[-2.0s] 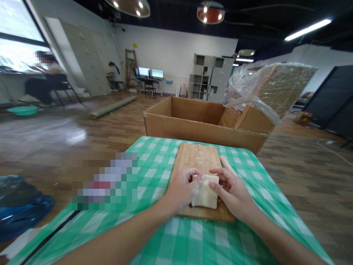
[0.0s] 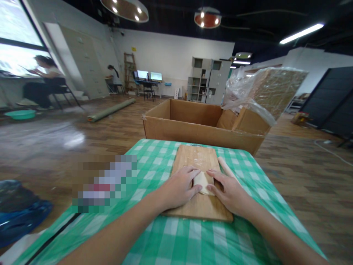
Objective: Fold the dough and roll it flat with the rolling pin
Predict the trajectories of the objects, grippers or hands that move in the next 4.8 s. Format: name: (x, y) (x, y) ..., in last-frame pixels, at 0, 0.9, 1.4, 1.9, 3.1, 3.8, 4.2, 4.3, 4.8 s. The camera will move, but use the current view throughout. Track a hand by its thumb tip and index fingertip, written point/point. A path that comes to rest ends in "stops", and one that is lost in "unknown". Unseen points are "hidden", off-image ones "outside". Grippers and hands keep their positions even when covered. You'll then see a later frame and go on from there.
pale dough piece: (204, 183) (202, 183) (200, 182) (200, 181) (200, 182) (200, 183) (201, 185) (201, 185) (202, 176)
left hand: (202, 187)/(204, 174) (201, 187)/(206, 181) (200, 187)/(204, 173) (194, 181)/(198, 169) (192, 175)/(198, 174) (193, 178)/(196, 174) (204, 194)/(205, 176) (203, 195)/(206, 176) (195, 178)/(197, 168)
right hand: (210, 187)/(206, 173) (211, 187)/(202, 175) (207, 190)/(200, 173) (203, 200)/(193, 182) (202, 208)/(191, 187) (209, 192)/(203, 192) (212, 189)/(205, 181) (212, 192)/(205, 178) (210, 193)/(205, 180)

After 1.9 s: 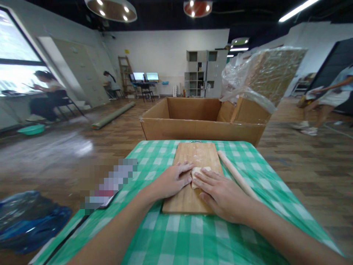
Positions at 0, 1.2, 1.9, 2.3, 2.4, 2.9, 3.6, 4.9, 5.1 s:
wooden rolling pin: (238, 177) (238, 177) (238, 177) (238, 177) (238, 177) (238, 177) (237, 179) (203, 175) (205, 177)
left hand: (192, 178)/(196, 165) (190, 172)/(197, 170) (192, 175)/(195, 171) (203, 190)/(204, 172) (202, 191)/(205, 172) (194, 175)/(195, 164) (197, 190)/(198, 170) (190, 167)/(190, 163) (191, 176)/(189, 162)
right hand: (202, 195)/(191, 179) (202, 204)/(190, 184) (209, 187)/(203, 187) (212, 184)/(204, 177) (212, 187)/(204, 173) (210, 188)/(204, 175) (233, 172)/(241, 176) (212, 170)/(213, 166) (211, 179)/(209, 167)

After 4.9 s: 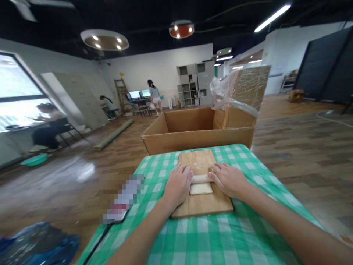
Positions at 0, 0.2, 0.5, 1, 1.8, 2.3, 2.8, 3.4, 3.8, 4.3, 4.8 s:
wooden rolling pin: (201, 179) (203, 181) (203, 181) (201, 177) (202, 176) (205, 177) (203, 171) (201, 176) (207, 164) (199, 177) (198, 178)
left hand: (191, 174)/(191, 171) (193, 182)/(190, 170) (194, 179)/(190, 171) (192, 173)/(191, 168) (193, 175)/(189, 169) (198, 183)/(193, 171) (196, 166)/(196, 166) (195, 176)/(195, 167) (206, 201)/(210, 197) (203, 198)/(207, 197) (196, 180)/(194, 171)
right hand: (210, 175)/(212, 170) (210, 182)/(208, 172) (208, 179)/(210, 174) (207, 174)/(211, 168) (205, 172)/(211, 173) (208, 181)/(210, 172) (208, 166)/(209, 165) (209, 179)/(209, 172) (212, 170)/(217, 171) (208, 182)/(209, 182) (207, 183)/(205, 179)

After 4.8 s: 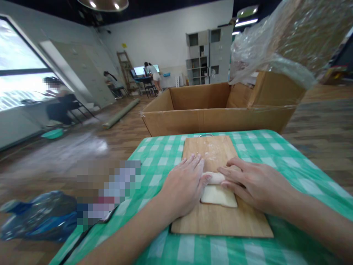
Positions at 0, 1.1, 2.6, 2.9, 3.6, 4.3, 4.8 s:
wooden rolling pin: (216, 178) (215, 182) (214, 180) (213, 174) (211, 172) (211, 175) (209, 169)
left hand: (208, 177)/(205, 162) (215, 197)/(208, 169) (203, 170)/(201, 158) (204, 165)/(201, 160) (205, 171)/(195, 160) (210, 182)/(197, 162) (201, 168)/(197, 162)
right hand: (226, 183)/(220, 176) (228, 187)/(222, 168) (218, 193)/(219, 172) (221, 166)/(217, 162) (211, 156)/(208, 151) (213, 160)/(211, 152) (207, 156)/(207, 147)

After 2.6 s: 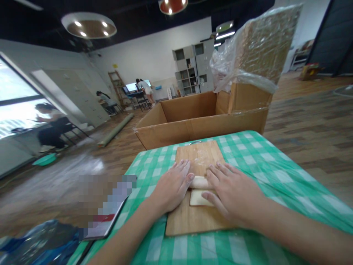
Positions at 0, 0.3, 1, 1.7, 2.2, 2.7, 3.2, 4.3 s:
wooden rolling pin: (202, 183) (202, 177) (201, 176) (201, 178) (199, 174) (198, 174) (197, 172) (207, 184)
left hand: (192, 175)/(191, 165) (192, 170)/(191, 167) (194, 176)/(185, 167) (199, 185)/(187, 169) (189, 174)/(188, 169) (188, 173)/(185, 164) (185, 171)/(188, 167) (193, 177)/(196, 165)
right hand: (204, 194)/(206, 175) (206, 169)/(205, 166) (198, 162)/(198, 157) (201, 165)/(200, 157) (196, 161)/(197, 154) (195, 163)/(197, 158) (192, 159)/(195, 156) (215, 171)/(227, 178)

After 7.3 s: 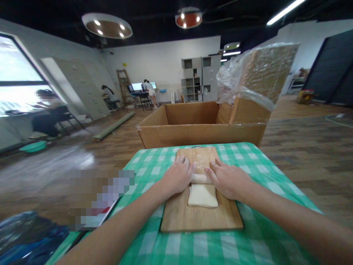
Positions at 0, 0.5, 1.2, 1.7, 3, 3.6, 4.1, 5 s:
wooden rolling pin: (201, 179) (200, 184) (202, 177) (203, 187) (206, 185) (203, 176) (205, 187) (202, 177)
left hand: (193, 170)/(192, 170) (191, 179)/(189, 172) (195, 170)/(192, 170) (196, 184)/(193, 172) (201, 186)/(196, 170) (198, 169)/(194, 168) (203, 197)/(194, 175) (196, 172)/(195, 169)
right hand: (210, 174)/(208, 170) (206, 180)/(209, 168) (207, 173)/(206, 171) (212, 193)/(210, 178) (215, 199)/(215, 178) (211, 168)/(210, 168) (213, 197)/(214, 177) (207, 173)/(209, 166)

